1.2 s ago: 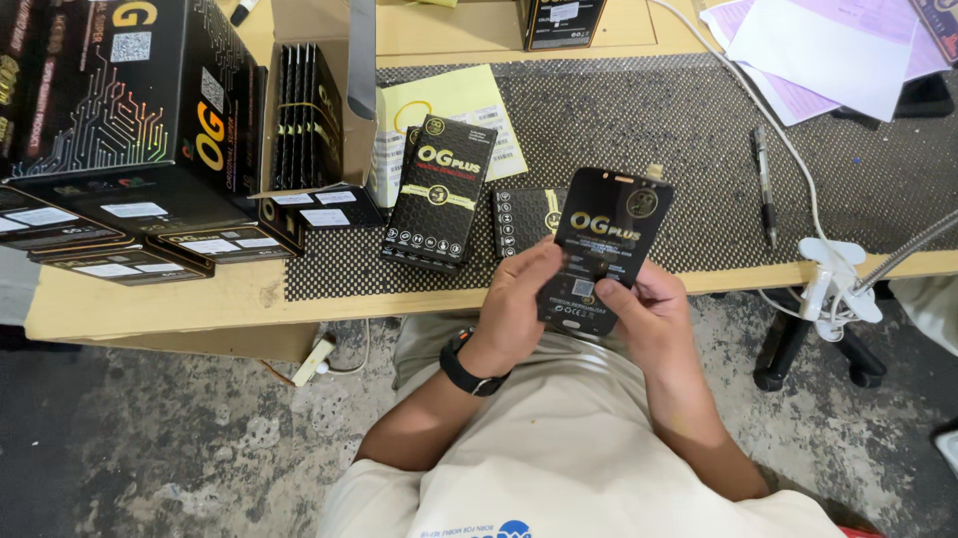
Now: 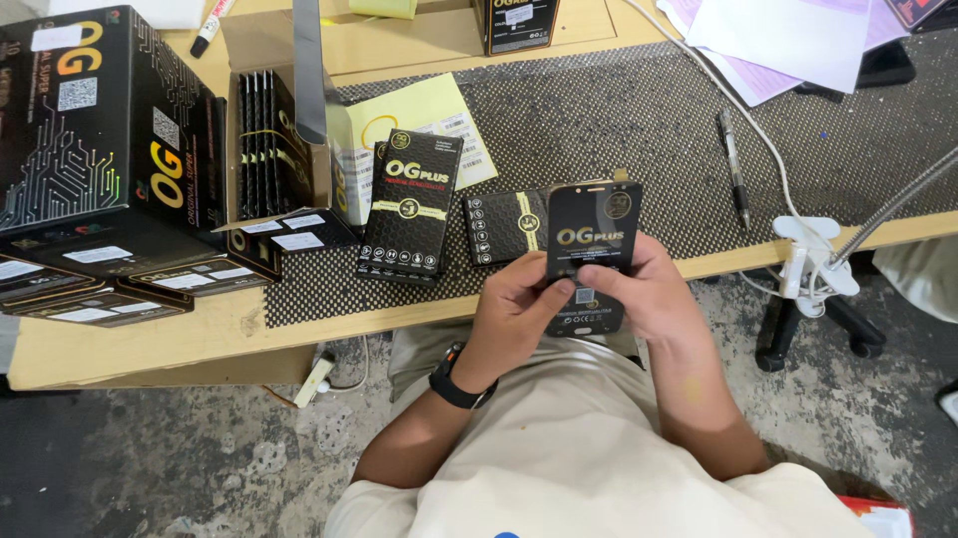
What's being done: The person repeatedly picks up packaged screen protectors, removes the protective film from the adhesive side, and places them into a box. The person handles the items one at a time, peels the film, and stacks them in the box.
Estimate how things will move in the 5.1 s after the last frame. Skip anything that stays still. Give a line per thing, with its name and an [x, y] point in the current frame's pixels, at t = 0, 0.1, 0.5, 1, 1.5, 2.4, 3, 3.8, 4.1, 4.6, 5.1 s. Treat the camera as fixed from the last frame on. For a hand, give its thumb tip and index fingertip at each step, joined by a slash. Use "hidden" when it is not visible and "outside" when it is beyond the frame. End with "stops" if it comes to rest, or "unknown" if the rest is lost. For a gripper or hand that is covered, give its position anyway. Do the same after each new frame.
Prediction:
black OG Plus screen protector with gold back: [590, 257] [595, 258] [593, 261] [601, 269] [601, 269] [610, 278] [614, 283] [615, 291] [616, 291] [619, 297] [607, 288]
left hand: [572, 287]/[585, 272] [578, 290]/[590, 274] [573, 286]/[588, 268] [582, 296]/[594, 278] [581, 293]/[593, 277] [590, 300]/[603, 282] [591, 305]/[607, 285] [599, 315]/[610, 300] [597, 312]/[609, 298] [599, 318]/[609, 305] [586, 307]/[595, 297]
right hand: [580, 278]/[580, 255] [579, 275]/[580, 258] [624, 246]/[584, 244] [599, 278]/[589, 261] [599, 285]/[592, 264] [626, 268]/[621, 265] [618, 273]/[613, 264] [656, 261]/[652, 279] [634, 256]/[633, 272] [690, 242]/[658, 310] [705, 234]/[629, 291]

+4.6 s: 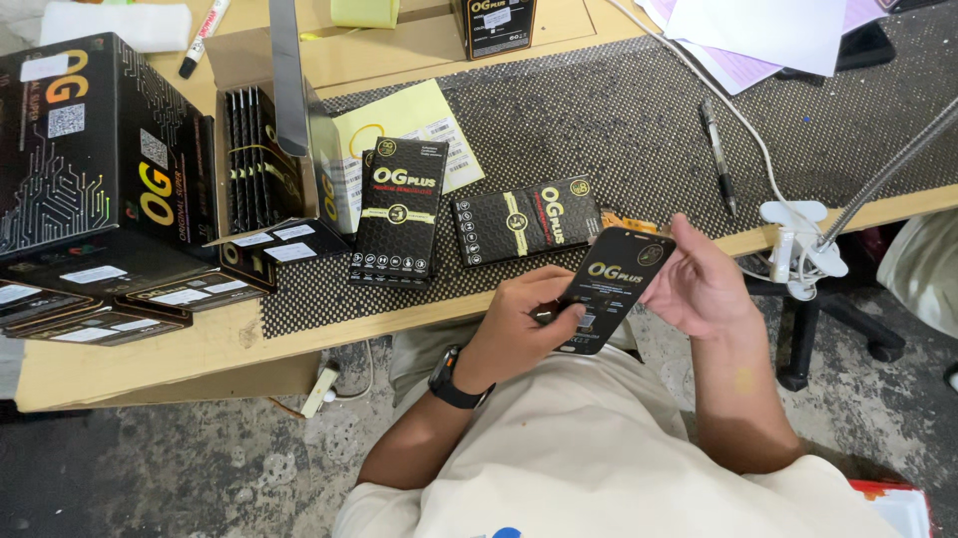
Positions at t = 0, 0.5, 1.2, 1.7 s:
black OG Plus screen protector with gold back: [606, 290] [595, 282] [538, 228] [604, 212]
left hand: [587, 311]/[597, 298] [574, 302]/[583, 291] [526, 260]/[538, 239] [591, 333]/[586, 270]
right hand: [674, 232]/[645, 300] [689, 223]/[617, 283] [547, 321]/[569, 248] [646, 250]/[632, 238]

